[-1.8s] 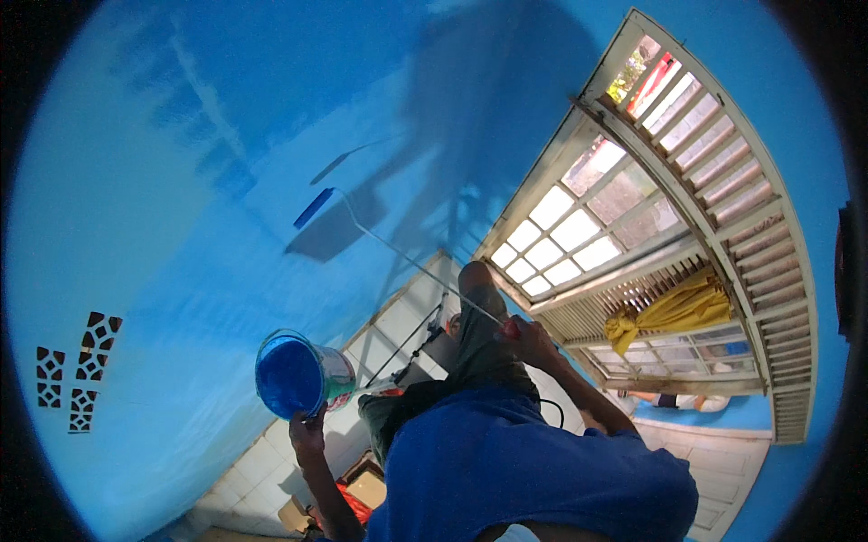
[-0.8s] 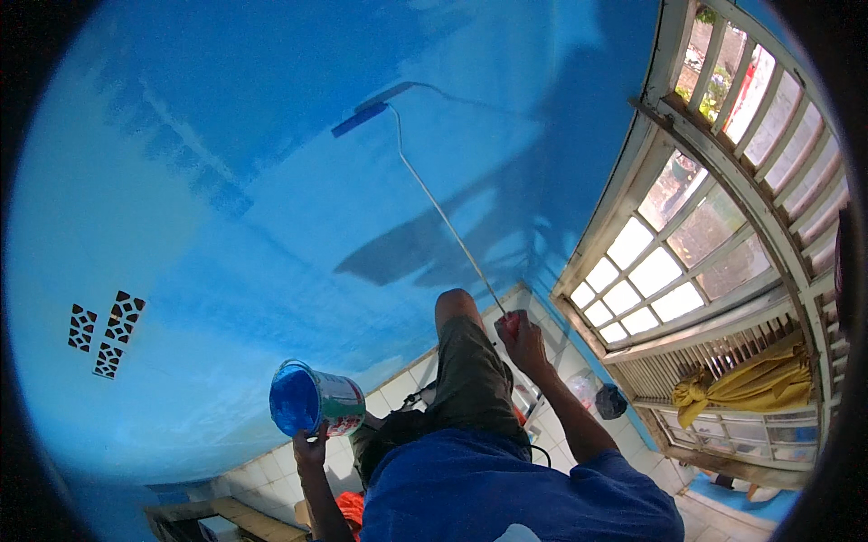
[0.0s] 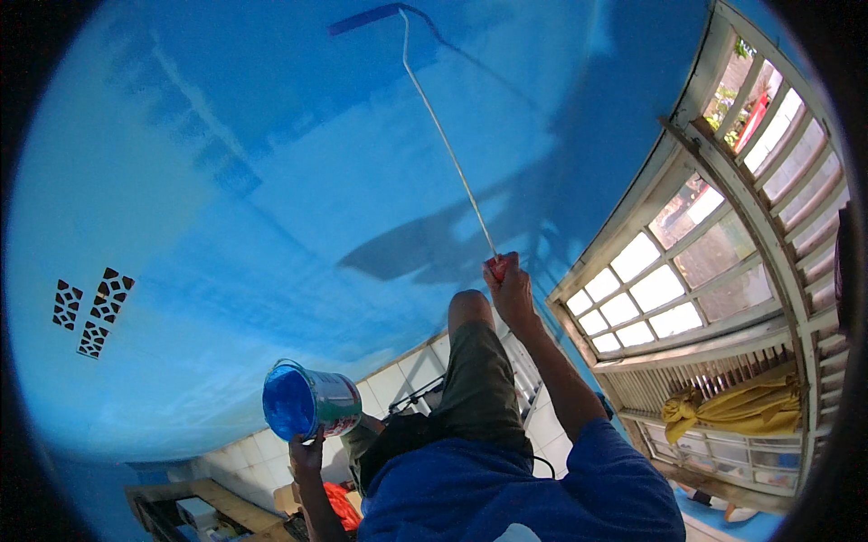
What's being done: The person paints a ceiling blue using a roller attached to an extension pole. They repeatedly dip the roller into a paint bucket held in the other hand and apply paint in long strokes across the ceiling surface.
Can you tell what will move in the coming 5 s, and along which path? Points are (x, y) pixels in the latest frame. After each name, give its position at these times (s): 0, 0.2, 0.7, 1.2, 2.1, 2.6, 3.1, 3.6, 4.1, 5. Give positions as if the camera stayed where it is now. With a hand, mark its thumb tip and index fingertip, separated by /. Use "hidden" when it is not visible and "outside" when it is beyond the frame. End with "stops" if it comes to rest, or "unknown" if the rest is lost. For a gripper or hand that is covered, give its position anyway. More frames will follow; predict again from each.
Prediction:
long paint roller with red handle: (445, 141) (452, 181) (450, 178) (475, 156) (463, 180) (444, 154) (495, 180) (497, 143) (496, 81) (411, 299)
left hand: (318, 431)/(313, 433) (322, 432)/(315, 433) (320, 431)/(308, 432) (320, 432)/(311, 433) (321, 430)/(312, 432) (319, 427)/(311, 426) (321, 427)/(313, 422) (321, 426)/(313, 426) (328, 428)/(313, 430) (341, 424)/(323, 420)
right hand: (487, 271)/(502, 263) (493, 297)/(507, 292) (497, 296)/(511, 288) (515, 273)/(528, 270) (508, 288)/(522, 283) (489, 270)/(504, 264) (522, 293)/(534, 292) (527, 257)/(539, 256) (529, 208)/(541, 205) (551, 355)/(559, 341)

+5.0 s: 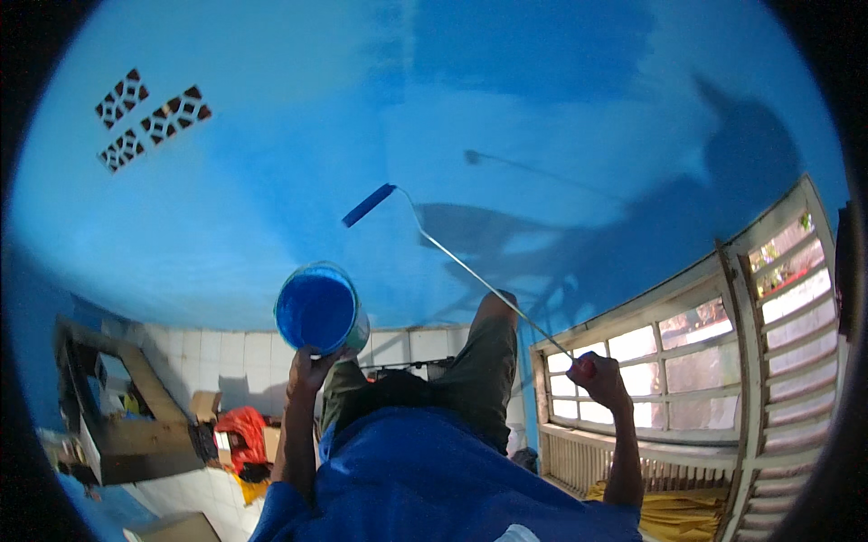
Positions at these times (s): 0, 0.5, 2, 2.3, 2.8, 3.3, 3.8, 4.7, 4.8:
long paint roller with red handle: (475, 274) (430, 317) (395, 312) (402, 319) (401, 321) (396, 341) (379, 135) outside outside
bucket of blue paint: (320, 312) (318, 315) (320, 321) (313, 315) (301, 310) (301, 308) (295, 315) (266, 334) (265, 335)
left hand: (339, 356)/(322, 345) (331, 358)/(322, 346) (320, 354)/(320, 339) (323, 358)/(319, 344) (326, 350)/(305, 342) (329, 351)/(306, 345) (320, 352)/(299, 345) (282, 362)/(272, 348) (285, 363)/(272, 350)
right hand: (568, 375)/(578, 366) (560, 353)/(568, 331) (465, 320)/(482, 290) (508, 329)/(512, 298) (527, 354)/(528, 338) (510, 401)/(519, 382) (463, 314)/(473, 299) outside outside

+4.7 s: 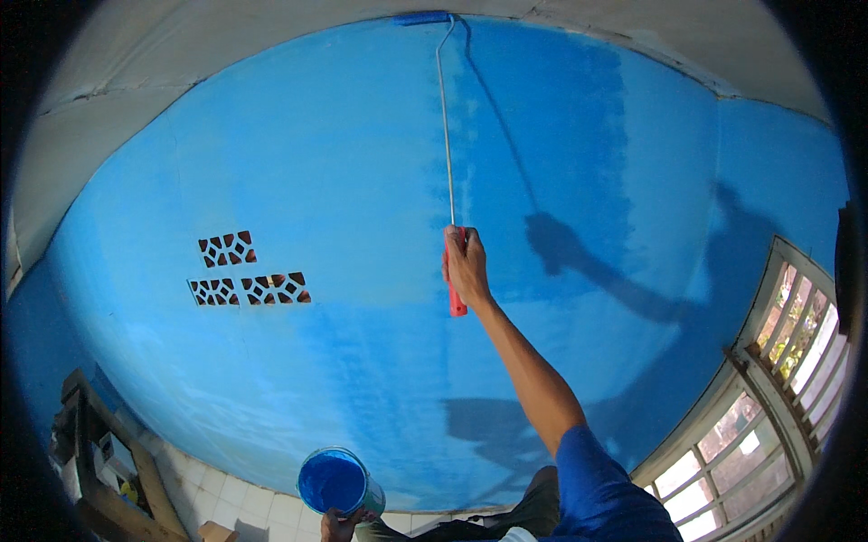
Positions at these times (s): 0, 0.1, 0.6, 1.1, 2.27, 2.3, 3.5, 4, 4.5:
long paint roller with red handle: (448, 149) (446, 148) (444, 183) (440, 269) (449, 385) (449, 386) (487, 386) stops
left hand: (352, 507)/(340, 496) (354, 508)/(340, 498) (363, 512)/(344, 504) (358, 512)/(342, 506) (350, 525)/(338, 516) (348, 523)/(339, 515) (337, 510)/(341, 502) (337, 515)/(339, 505) (340, 517)/(337, 505)
right hand: (449, 230)/(451, 241) (447, 226)/(450, 237) (444, 271)/(447, 282) (437, 362)/(440, 370) (454, 472)/(456, 475) (453, 474)/(457, 476) (489, 477)/(489, 480) (491, 476)/(496, 475) (486, 475)/(493, 473)

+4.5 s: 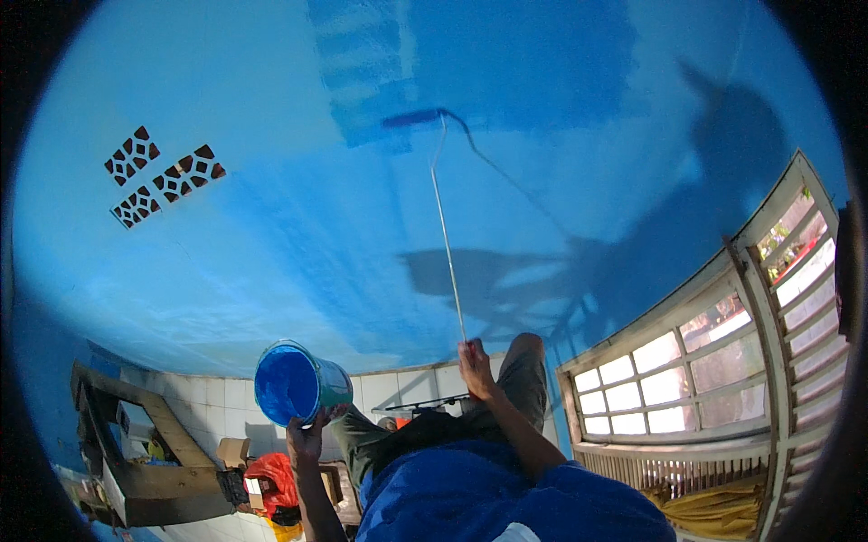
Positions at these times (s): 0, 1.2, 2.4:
long paint roller with red handle: (445, 234) (421, 238) (393, 210)
right hand: (455, 351)/(463, 347) (441, 344)/(447, 348) (424, 325)/(431, 325)

